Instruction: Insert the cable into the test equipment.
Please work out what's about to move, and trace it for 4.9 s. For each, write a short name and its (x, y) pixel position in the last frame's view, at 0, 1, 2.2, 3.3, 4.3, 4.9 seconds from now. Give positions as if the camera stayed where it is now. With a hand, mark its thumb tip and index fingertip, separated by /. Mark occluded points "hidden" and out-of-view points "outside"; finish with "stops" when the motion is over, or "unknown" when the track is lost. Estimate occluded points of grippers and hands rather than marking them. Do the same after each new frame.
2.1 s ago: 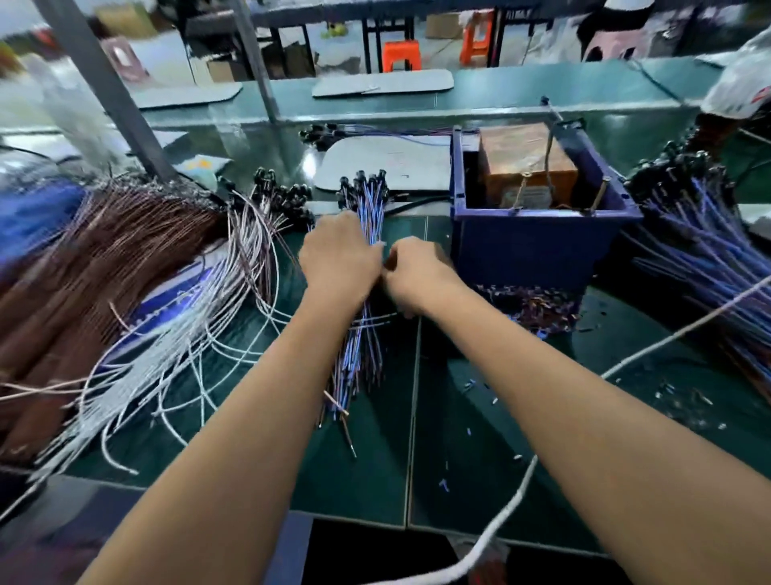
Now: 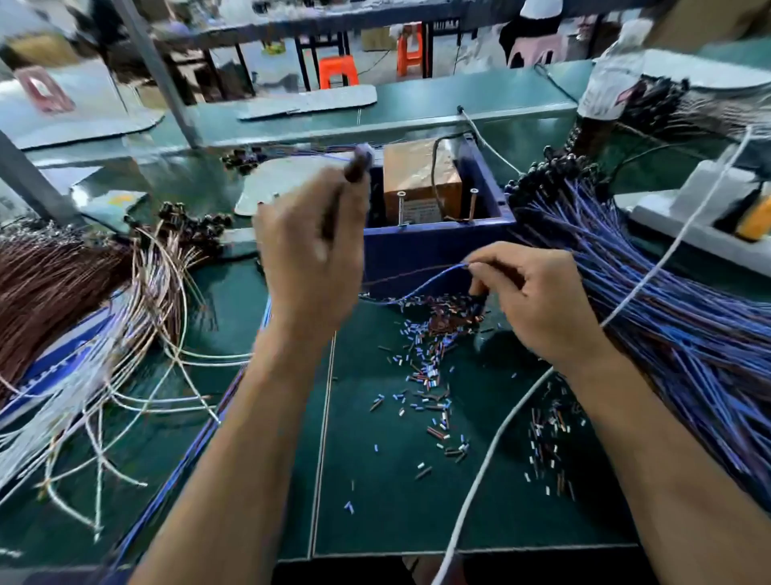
blue and brown cable with small bulb: (392, 289) (424, 291) (393, 330) (417, 340) (447, 334) (433, 343)
left hand: (331, 169)/(332, 208) (440, 290)/(446, 295) (428, 277)/(436, 305) (410, 263)/(440, 270) (464, 299)/(470, 311) (429, 265)/(433, 272)
right hand: (474, 266)/(464, 272) (458, 272)/(457, 278) (484, 243)/(484, 277) (459, 253)/(447, 266) (473, 243)/(456, 257) (484, 241)/(470, 257)

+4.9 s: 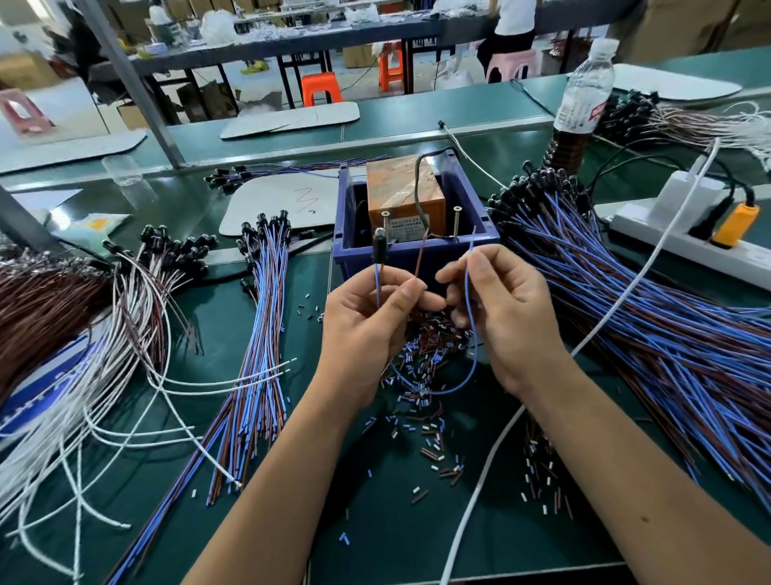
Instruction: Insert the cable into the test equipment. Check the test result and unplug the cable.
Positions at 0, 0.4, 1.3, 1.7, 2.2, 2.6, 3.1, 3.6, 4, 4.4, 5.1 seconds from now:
blue and brown cable with small bulb: (422, 362) (404, 368) (407, 372) (408, 369) outside (706, 306) (682, 250) (664, 282) hidden hidden hidden
left hand: (414, 283)/(419, 290) (352, 270)/(360, 245) (364, 274)/(372, 245) (354, 272)/(372, 251) unknown
right hand: (468, 257)/(455, 273) (483, 244)/(477, 232) (480, 243)/(466, 231) (483, 244)/(472, 232) outside outside (679, 250)/(682, 233) (681, 284)/(692, 301) (665, 233)/(660, 236) (320, 351)/(319, 340) (287, 353)/(304, 329)

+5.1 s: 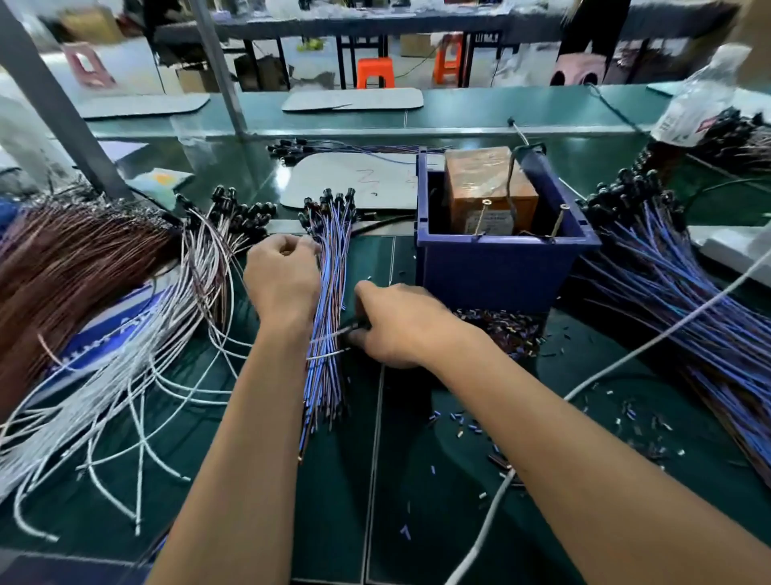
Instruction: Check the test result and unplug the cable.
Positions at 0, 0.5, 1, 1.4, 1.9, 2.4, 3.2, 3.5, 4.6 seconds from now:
blue and brown cable with small bulb: hidden hidden (309, 316) (359, 257) (373, 237) (383, 286) (484, 315) (480, 297) (487, 290)
left hand: (305, 239)/(317, 251) (328, 255)/(305, 263) (308, 278)/(298, 268) (357, 214)/(337, 207) (253, 190)/(265, 179) (262, 198)/(277, 194) (508, 316)/(494, 306) (487, 300)/(487, 304) (475, 289)/(481, 300)
right hand: (349, 332)/(366, 311) (367, 332)/(373, 310) (360, 327)/(370, 312) (354, 286)/(357, 294) (384, 234)/(363, 255) (491, 317)/(502, 336) (504, 305)/(509, 321) (524, 280)/(524, 297) (536, 280)/(535, 287)

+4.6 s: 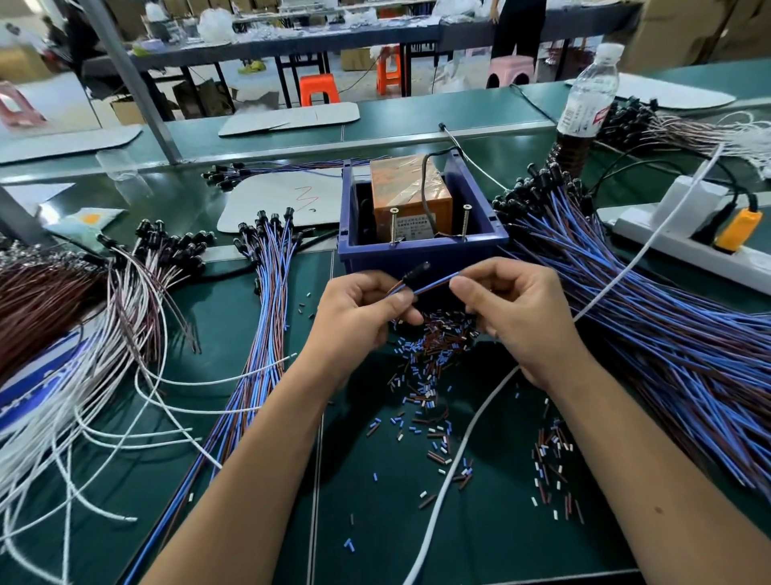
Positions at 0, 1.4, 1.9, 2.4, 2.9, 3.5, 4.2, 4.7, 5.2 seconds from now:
blue and brown cable with small bulb: (412, 293) (385, 348) (394, 347) (429, 337) outside (689, 272) hidden hidden hidden
left hand: (403, 294)/(408, 303) (362, 280)/(371, 236) (366, 282)/(377, 240) (401, 271)/(415, 231) (749, 275)/outside (635, 185)/(648, 181) (617, 270)/(588, 302) (256, 260)/(254, 285) (234, 277)/(245, 284)
right hand: (452, 278)/(455, 284) (492, 255)/(485, 232) (495, 255)/(485, 234) (504, 256)/(497, 231) outside (714, 279)/(704, 293) (675, 270)/(680, 269) (320, 346)/(325, 349) (308, 336)/(321, 337)

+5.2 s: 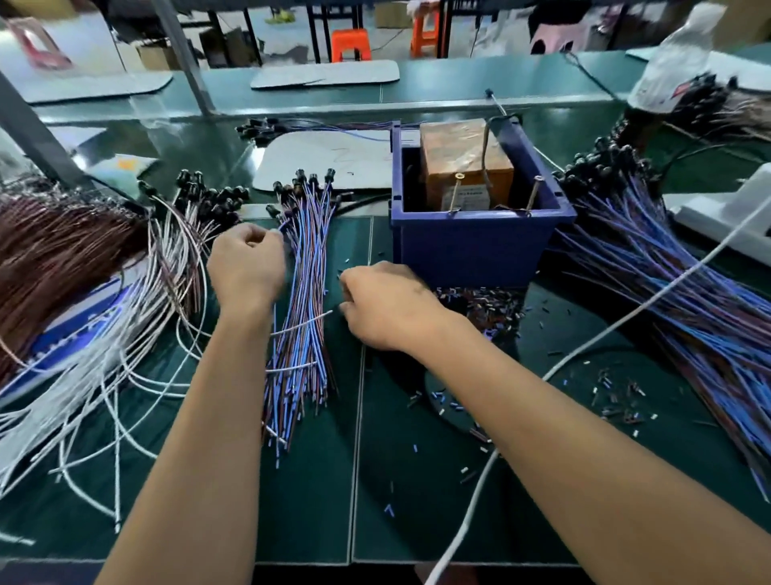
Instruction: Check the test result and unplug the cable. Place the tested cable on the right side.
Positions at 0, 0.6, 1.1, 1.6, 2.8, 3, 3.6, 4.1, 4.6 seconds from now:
blue and brown cable with small bulb: (272, 314) (296, 230) (299, 200) (351, 271) (463, 271) (447, 262) (465, 269) (456, 303) (457, 304)
left hand: (274, 235)/(285, 244) (285, 189)/(285, 162) (207, 181)/(212, 173) (214, 165)/(238, 186) (466, 272)/(464, 286) (450, 261)/(451, 273) (459, 242)/(465, 252) (426, 227)/(428, 217) (429, 226)/(436, 213)
right hand: (347, 303)/(360, 305) (285, 240)/(309, 232) (315, 213)/(309, 199) (484, 283)/(490, 290) (519, 246)/(518, 277) (510, 256)/(511, 263) (519, 240)/(512, 250) (559, 218)/(546, 217) (553, 213)/(540, 206)

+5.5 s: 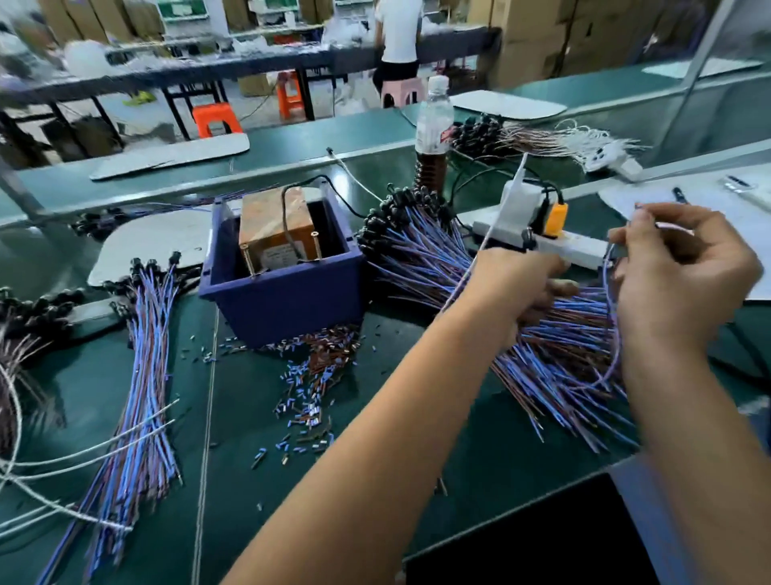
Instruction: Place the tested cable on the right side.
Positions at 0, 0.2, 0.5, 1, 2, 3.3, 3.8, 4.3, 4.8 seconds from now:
blue and brown cable with small bulb: (578, 368) (613, 344) (508, 253) (485, 247) hidden hidden hidden hidden hidden
blue and brown cable with small bulb: hidden hidden hidden hidden hidden (76, 310) (81, 286) (149, 338) (284, 316)
left hand: (553, 271)/(554, 272) (553, 263)/(561, 251) (478, 210)/(490, 201) (429, 188)/(440, 182) (116, 294)/(114, 306) (10, 289)/(52, 277) outside outside (292, 312)/(285, 326)
right hand: (645, 209)/(638, 213) (728, 208)/(722, 210) (519, 260)/(529, 213) (485, 251)/(495, 276) (192, 386)/(198, 383) (57, 305)/(70, 346) (57, 280)/(99, 304) (269, 318)/(282, 323) (283, 322)/(291, 323)

